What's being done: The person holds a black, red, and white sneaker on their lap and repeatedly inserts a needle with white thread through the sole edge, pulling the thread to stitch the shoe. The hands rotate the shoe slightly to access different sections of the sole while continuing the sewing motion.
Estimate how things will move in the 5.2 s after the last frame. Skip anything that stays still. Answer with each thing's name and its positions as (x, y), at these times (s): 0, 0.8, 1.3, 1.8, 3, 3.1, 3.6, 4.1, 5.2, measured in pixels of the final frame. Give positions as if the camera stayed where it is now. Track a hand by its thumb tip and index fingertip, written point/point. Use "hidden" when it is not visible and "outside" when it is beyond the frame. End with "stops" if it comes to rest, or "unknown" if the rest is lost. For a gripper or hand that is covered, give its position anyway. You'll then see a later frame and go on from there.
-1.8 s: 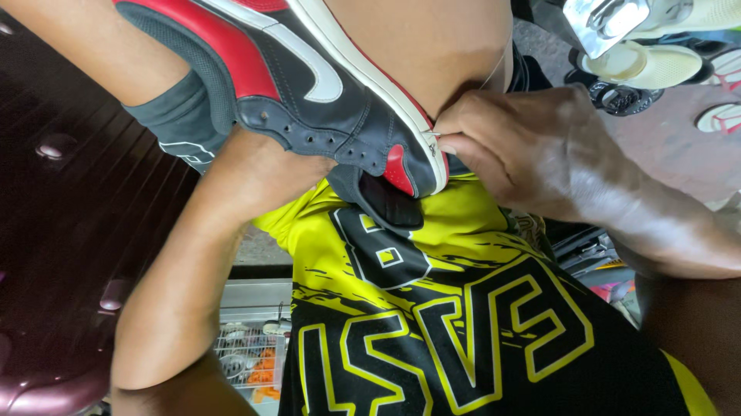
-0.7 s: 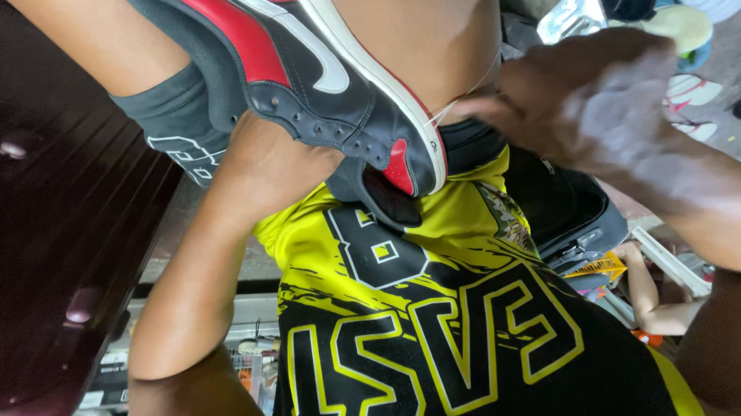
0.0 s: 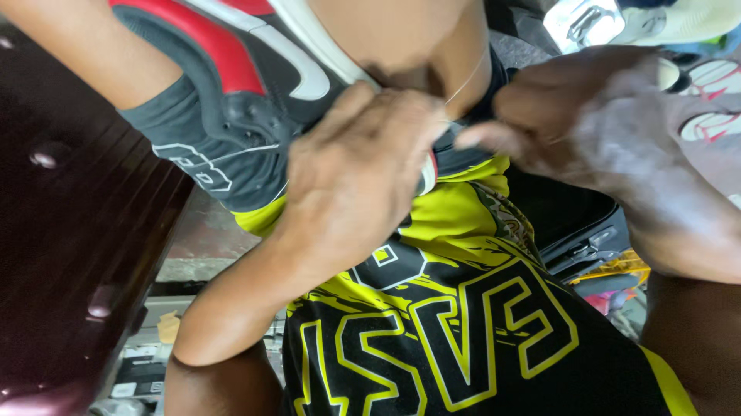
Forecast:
black, red and white sneaker: (289, 72) (276, 88) (277, 87) (305, 81) (307, 63) (303, 63) (308, 87) (296, 73) (280, 103)
wooden-handled stitching awl: hidden (499, 19) (489, 69) (477, 126) (503, 118) (503, 116) (509, 105) (421, 115) (523, 48)
white thread: (461, 90) (446, 90) (443, 81) (437, 120) (435, 105) (441, 84) (442, 122) (463, 62) (442, 77)
left hand: (435, 128)/(436, 105) (441, 187)/(389, 30) (444, 179)/(401, 28) (306, 140)/(281, 141) (323, 133)/(288, 141) (321, 137)/(289, 145) (317, 157)/(316, 142) (341, 154)/(327, 124) (361, 172)/(363, 148)
right hand: (459, 151)/(520, 123) (510, 51)/(510, 42) (508, 129)/(490, 105) (444, 174)/(454, 105) (472, 168)/(465, 70) (456, 166)/(453, 62) (460, 124)/(481, 124) (378, 120)/(419, 137) (546, 51)/(532, 70)

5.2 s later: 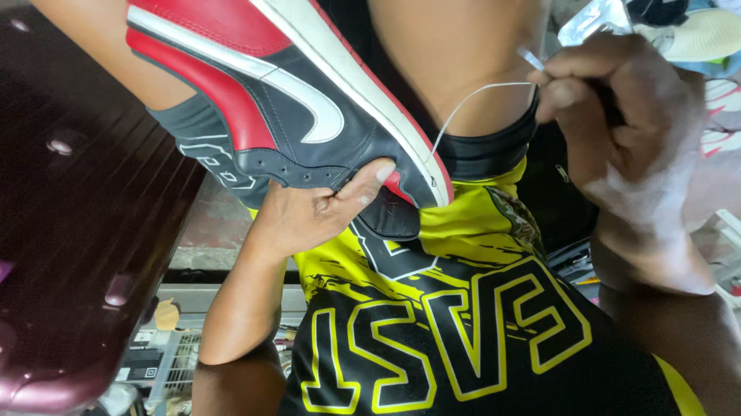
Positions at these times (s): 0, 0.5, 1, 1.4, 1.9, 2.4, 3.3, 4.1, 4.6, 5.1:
black, red and white sneaker: (307, 113) (319, 110) (335, 95) (341, 95) (337, 98) (337, 98) (338, 98) (341, 98) (331, 99) (330, 97)
wooden-handled stitching awl: (550, 74) (440, 132) (470, 136) (493, 139) (500, 120) (500, 120) (444, 133) hidden hidden hidden
white thread: (469, 97) (432, 142) (242, 138) (329, 154) (270, 153) (331, 150) (439, 132) (440, 128) (463, 129) (464, 134)
left hand: (380, 182)/(384, 159) (389, 162)/(382, 146) (402, 144)/(382, 157) (326, 167)/(304, 174) (170, 152)/(169, 167) (300, 166)/(275, 162) (360, 145)/(358, 134) (359, 147)/(368, 128) (331, 177)/(314, 194) (449, 140)/(439, 126)
right hand: (573, 79)/(556, 95) (488, 153)/(450, 135) (448, 154)/(428, 133) (480, 180)/(481, 126) (628, 24)/(630, 38) (476, 131)/(485, 105) (446, 141)/(459, 131) (453, 146)/(471, 120) (511, 130)/(583, 127) (463, 165)/(507, 131)

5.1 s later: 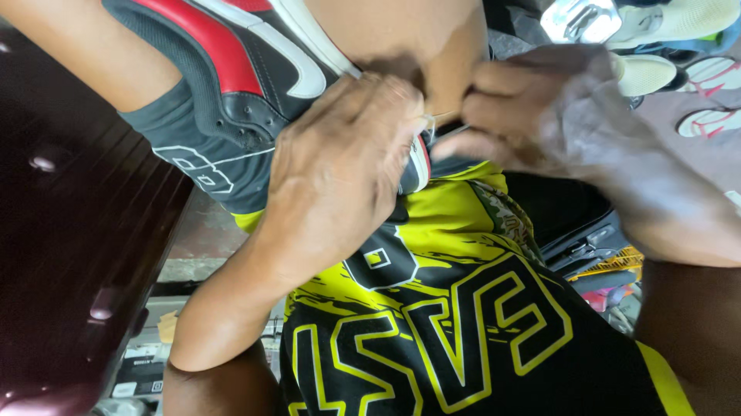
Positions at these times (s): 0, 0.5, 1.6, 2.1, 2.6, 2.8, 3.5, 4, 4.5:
black, red and white sneaker: (289, 81) (281, 86) (280, 84) (286, 70) (291, 89) (291, 88) (301, 90) (297, 94) (283, 88)
wooden-handled stitching awl: hidden hidden hidden hidden (444, 126) (448, 128) (477, 127) (499, 126) (422, 110)
white thread: (440, 117) (410, 122) (446, 88) (428, 109) (286, 169) (179, 145) (420, 118) (431, 130) (453, 56)
left hand: (420, 120)/(406, 104) (385, 125)/(422, 44) (441, 180)/(394, 27) (312, 168)/(280, 127) (257, 189)/(218, 219) (54, 169)/(62, 227) (319, 151)/(299, 145) (311, 154)/(298, 143) (327, 156)/(315, 147)
right hand: (444, 151)/(488, 113) (480, 148)/(479, 130) (602, 24)/outside (491, 133)/(489, 84) (390, 172)/(403, 98) (388, 166)/(401, 95) (451, 182)/(449, 73) (443, 131)/(468, 134) (379, 114)/(413, 135)

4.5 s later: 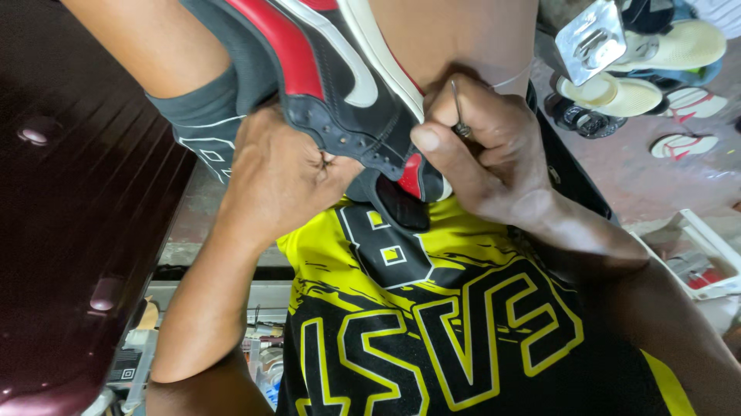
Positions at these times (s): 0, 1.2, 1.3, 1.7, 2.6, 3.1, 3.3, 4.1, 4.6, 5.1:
black, red and white sneaker: (342, 95) (322, 110) (313, 118) (322, 123) (332, 109) (333, 107) (339, 98) (325, 107) (328, 110) (322, 108)
wooden-handled stitching awl: (462, 125) (441, 138) (431, 152) (431, 158) (431, 136) (436, 132) (484, 128) (429, 137) stops
white thread: (507, 81) (492, 99) (489, 104) (485, 117) (273, 160) (309, 164) (305, 177) (423, 137) (423, 137) (486, 88)
left hand: (357, 158)/(345, 149) (372, 164)/(366, 138) (367, 170)/(361, 143) (369, 170)/(362, 147) (193, 163)/(207, 177) (305, 170)/(279, 153) (269, 191)/(259, 197) (308, 188)/(286, 185) (276, 149)/(294, 131) (336, 163)/(347, 139)
right hand: (429, 128)/(454, 149) (493, 144)/(466, 130) (474, 159)/(447, 143) (471, 170)/(444, 148) (448, 137)/(450, 137) (442, 126)/(438, 120) (450, 125)/(442, 119) (434, 140)/(439, 136) (438, 139)/(438, 136) (435, 147)/(440, 138)

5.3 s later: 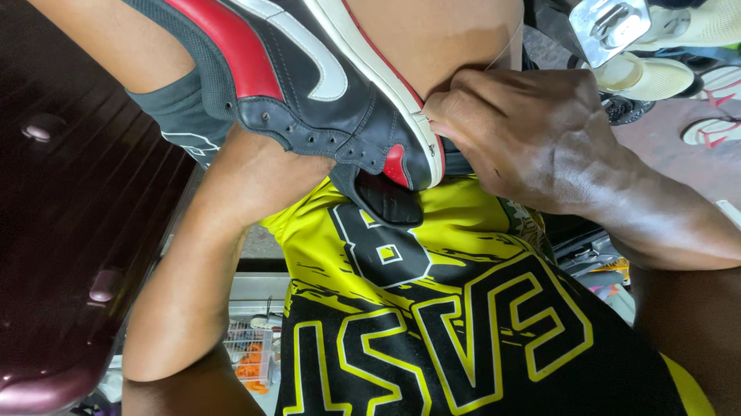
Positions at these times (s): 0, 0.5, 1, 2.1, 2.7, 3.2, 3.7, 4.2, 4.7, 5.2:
black, red and white sneaker: (313, 87) (321, 86) (321, 85) (301, 75) (296, 83) (295, 82) (282, 59) (307, 84) (314, 85) (307, 90)
wooden-handled stitching awl: (426, 113) hidden hidden (521, 133) (538, 123) (510, 122) (483, 122) (458, 122) (464, 123) (440, 112)
white thread: (500, 55) (464, 83) (432, 107) (456, 135) (446, 149) (472, 51) (436, 107) (427, 111) stops
left hand: (334, 148)/(346, 111) (337, 150)/(344, 116) (348, 143)/(356, 118) (429, 114)/(423, 107) (439, 163)/(457, 37) (438, 170)/(423, 25) (337, 154)/(295, 108) (290, 146)/(241, 194) (266, 149)/(258, 138) (330, 139)/(310, 146)
right hand: (440, 123)/(443, 113) (452, 115)/(448, 102) (462, 114)/(517, 103) (438, 178)/(462, 108) (478, 140)/(483, 134) (598, 26)/(598, 5) (500, 114)/(482, 85) (394, 164)/(416, 90) (410, 165)/(432, 75) (425, 170)/(444, 88)

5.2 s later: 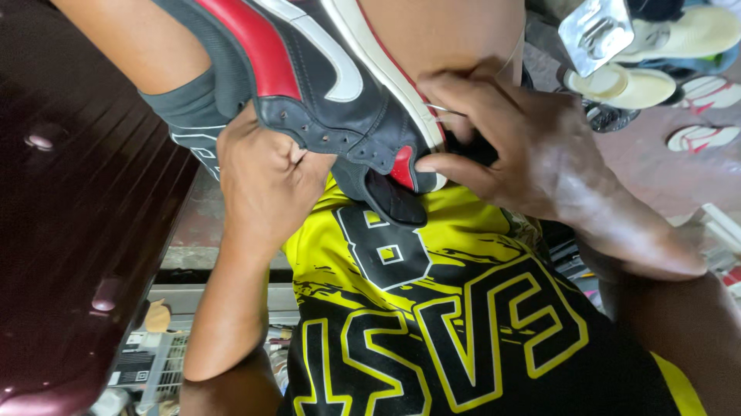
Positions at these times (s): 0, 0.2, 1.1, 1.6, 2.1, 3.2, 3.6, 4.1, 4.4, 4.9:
black, red and white sneaker: (326, 90) (324, 91) (312, 60) (321, 84) (303, 122) (323, 96) (340, 81) (422, 25) (383, 51) (347, 65)
wooden-handled stitching awl: (449, 112) (480, 120) (410, 90) (419, 122) (427, 149) (465, 118) (480, 105) (594, 45) (572, 70) (464, 95)
white thread: (437, 107) (446, 125) (502, 26) (470, 59) (479, 77) (492, 43) (243, 142) (343, 144) (312, 170) (229, 130)
left hand: (344, 139)/(325, 145) (334, 152)/(312, 159) (345, 145)/(341, 132) (380, 156)/(366, 130) (356, 170)/(344, 133) (350, 154)/(343, 130) (150, 166)/(135, 169) (312, 167)/(288, 166) (257, 171)/(261, 180) (355, 110)/(350, 97)
right hand: (435, 168)/(453, 90) (450, 141)/(476, 121) (358, 81)/(402, 105) (610, 26)/(566, 48) (483, 159)/(445, 148) (422, 119)/(426, 109) (447, 102)/(458, 99) (534, 57)/(547, 57) (519, 64)/(527, 70) (470, 100)/(479, 92)

